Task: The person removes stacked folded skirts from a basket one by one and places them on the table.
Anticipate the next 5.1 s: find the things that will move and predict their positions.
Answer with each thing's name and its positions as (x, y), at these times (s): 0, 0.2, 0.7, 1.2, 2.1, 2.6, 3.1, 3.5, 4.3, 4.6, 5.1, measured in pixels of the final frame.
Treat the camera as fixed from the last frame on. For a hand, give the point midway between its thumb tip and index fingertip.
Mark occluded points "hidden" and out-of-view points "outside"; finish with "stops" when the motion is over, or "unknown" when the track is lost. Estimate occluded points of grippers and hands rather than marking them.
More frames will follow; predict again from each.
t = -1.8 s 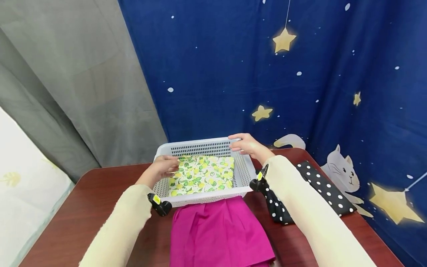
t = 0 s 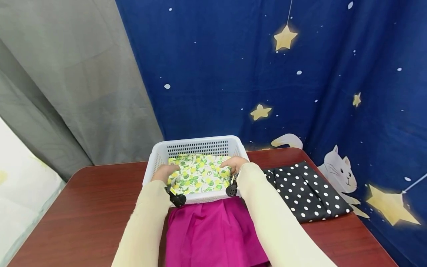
folded lemon-print skirt: (199, 174) (199, 174) (200, 174) (199, 174) (200, 174) (201, 174) (202, 174) (203, 172) (198, 163) (196, 160) (188, 157)
left hand: (170, 170) (170, 172) (171, 173) (172, 180) (171, 180) (172, 180) (176, 179) (175, 174) (167, 159) (164, 156) (152, 151)
right hand: (220, 165) (220, 166) (215, 171) (212, 178) (216, 176) (216, 176) (220, 172) (220, 169) (216, 157) (215, 154) (208, 150)

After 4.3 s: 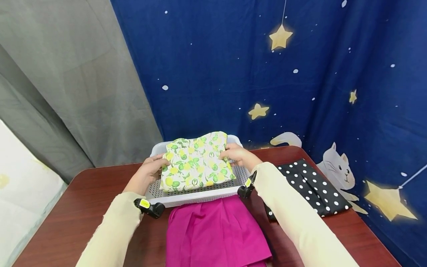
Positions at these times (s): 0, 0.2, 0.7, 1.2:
folded lemon-print skirt: (197, 162) (194, 159) (186, 157) (165, 161)
left hand: (166, 159) (163, 156) (151, 152) (127, 154)
right hand: (214, 157) (213, 153) (207, 150) (189, 154)

